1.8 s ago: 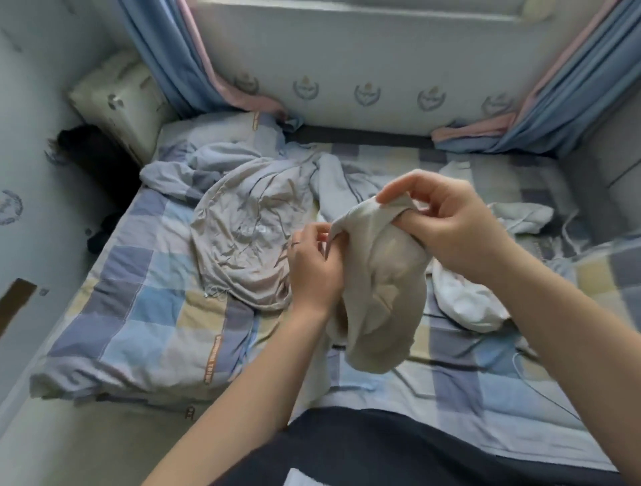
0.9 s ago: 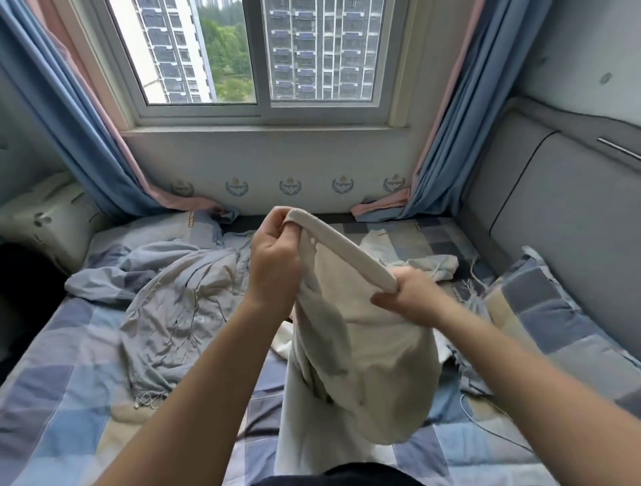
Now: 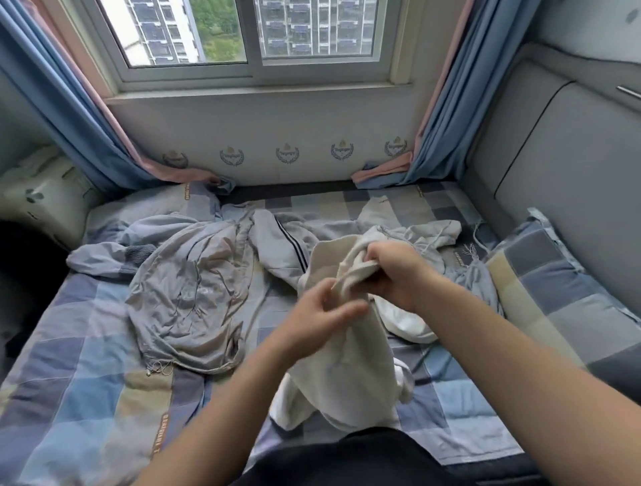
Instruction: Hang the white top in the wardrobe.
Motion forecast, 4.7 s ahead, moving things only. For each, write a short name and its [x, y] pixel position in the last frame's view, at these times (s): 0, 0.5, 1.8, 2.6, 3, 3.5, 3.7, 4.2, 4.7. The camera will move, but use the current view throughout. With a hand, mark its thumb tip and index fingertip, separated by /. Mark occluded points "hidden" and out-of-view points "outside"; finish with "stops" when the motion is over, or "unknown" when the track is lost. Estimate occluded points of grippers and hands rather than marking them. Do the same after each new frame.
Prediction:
white sweatshirt with red label: [346, 351] [337, 359] [382, 389] [343, 374] [363, 403] [357, 349] [351, 368] [326, 391] [324, 414]
left hand: [366, 305]/[358, 293] [329, 281]/[341, 280] [404, 363]/[379, 333] [296, 281]/[305, 279] [386, 379]/[361, 340] [311, 311]/[316, 319] [320, 299]/[326, 309] [306, 351]/[308, 343] [238, 393]/[253, 391]
right hand: [371, 269]/[358, 262] [363, 317]/[365, 298] [361, 252]/[370, 276] [376, 344]/[376, 354] [377, 286]/[368, 298] [421, 265]/[393, 265] [419, 299]/[427, 287] [364, 349]/[361, 344] [414, 393]/[402, 383]

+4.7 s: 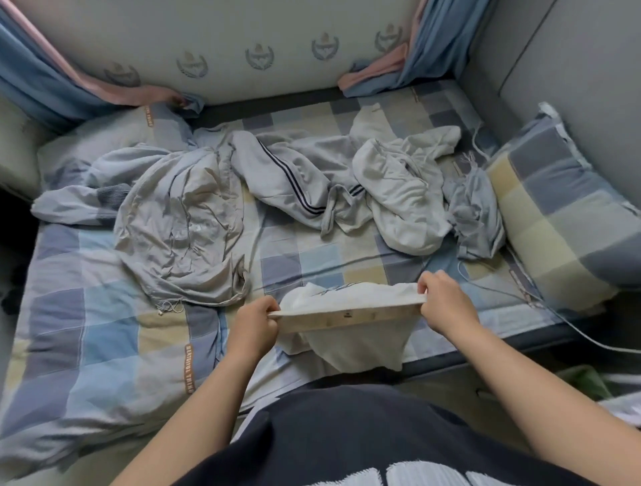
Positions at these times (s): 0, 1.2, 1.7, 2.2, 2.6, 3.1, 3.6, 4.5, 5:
white sweatshirt with red label: [351, 331] outside hidden hidden hidden hidden hidden hidden hidden
left hand: [263, 323]/[278, 320] outside unknown

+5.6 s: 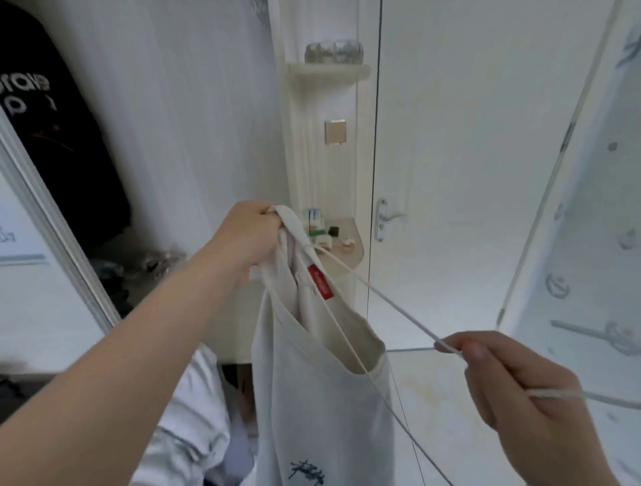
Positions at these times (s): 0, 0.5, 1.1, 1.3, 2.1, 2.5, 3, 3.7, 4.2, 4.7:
white sweatshirt with red label: [320, 391] [339, 478] outside outside outside outside outside outside outside outside
white wire hanger: [431, 371] [472, 434] [453, 446] [478, 437] [372, 428] [339, 447] [289, 481] [372, 478] [422, 455] [422, 451]
left hand: [274, 221]/[287, 232] [336, 277]/[332, 304] [403, 402]/[380, 399] [368, 373]/[355, 366] [335, 461]/[332, 485] outside outside outside/[328, 483] [265, 460]/[281, 463] [277, 470]/[289, 466]
right hand: [458, 346]/[441, 338] [432, 371]/[417, 383] [416, 385]/[403, 407] [456, 378]/[448, 411] [428, 485]/[425, 449] outside outside outside/[379, 481] [413, 457]/outside [414, 445]/[446, 479]

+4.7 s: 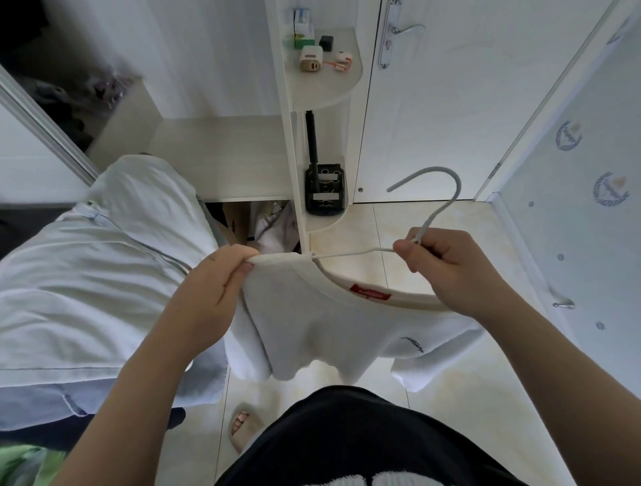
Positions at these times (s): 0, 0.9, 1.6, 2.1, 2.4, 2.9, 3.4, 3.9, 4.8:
white sweatshirt with red label: [340, 331] [340, 341] [322, 313] [309, 301] [320, 294] [319, 222] outside outside outside
white wire hanger: [401, 248] [374, 257] [330, 218] [300, 190] [312, 162] outside hidden hidden outside
left hand: [251, 262]/[264, 260] [272, 273]/[279, 279] [226, 244]/[225, 247] [205, 245]/[203, 248] [203, 210]/[201, 216] [125, 15]/[152, 4] outside outside outside
right hand: [394, 242]/[421, 270] [364, 255]/[391, 281] [444, 290]/[443, 297] [426, 258]/[449, 225] [428, 209]/[428, 184] [431, 23]/[424, 51] outside unknown

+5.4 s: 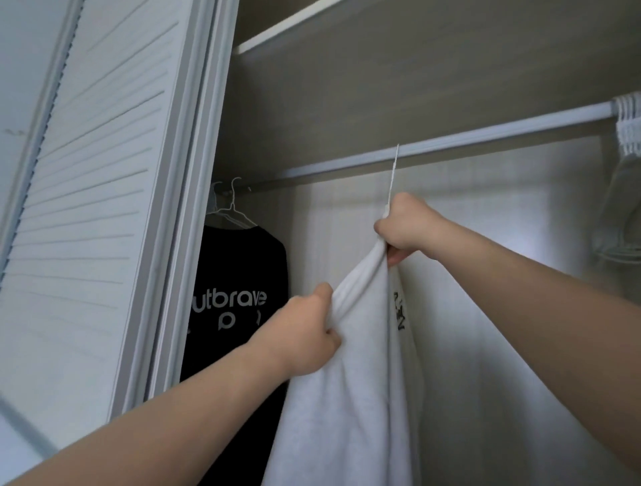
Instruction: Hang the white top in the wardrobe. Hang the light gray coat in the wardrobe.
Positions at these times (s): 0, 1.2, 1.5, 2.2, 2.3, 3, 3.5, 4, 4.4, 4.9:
white sweatshirt with red label: [351, 391] [226, 349] [236, 350] [260, 459] [260, 459] hidden hidden hidden hidden hidden
white wire hanger: [388, 208] [243, 228] [252, 225] [246, 219] [246, 219] hidden hidden hidden hidden hidden
left hand: [334, 329]/[326, 312] [207, 302]/[206, 299] [223, 306]/[222, 298] [153, 387]/[160, 289] outside/[25, 329] unknown
right hand: [388, 229]/[385, 241] [231, 240]/[236, 241] [248, 241]/[252, 234] [197, 344]/[208, 286] [112, 415]/[137, 323] unknown

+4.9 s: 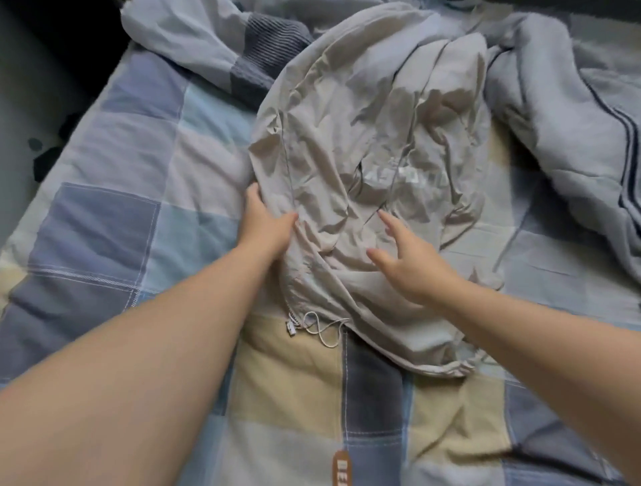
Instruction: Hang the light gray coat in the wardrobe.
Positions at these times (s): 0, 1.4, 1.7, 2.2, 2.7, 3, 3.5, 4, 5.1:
light gray coat: [376, 195] outside hidden hidden hidden hidden hidden hidden hidden
left hand: [295, 215]/[267, 193] outside unknown

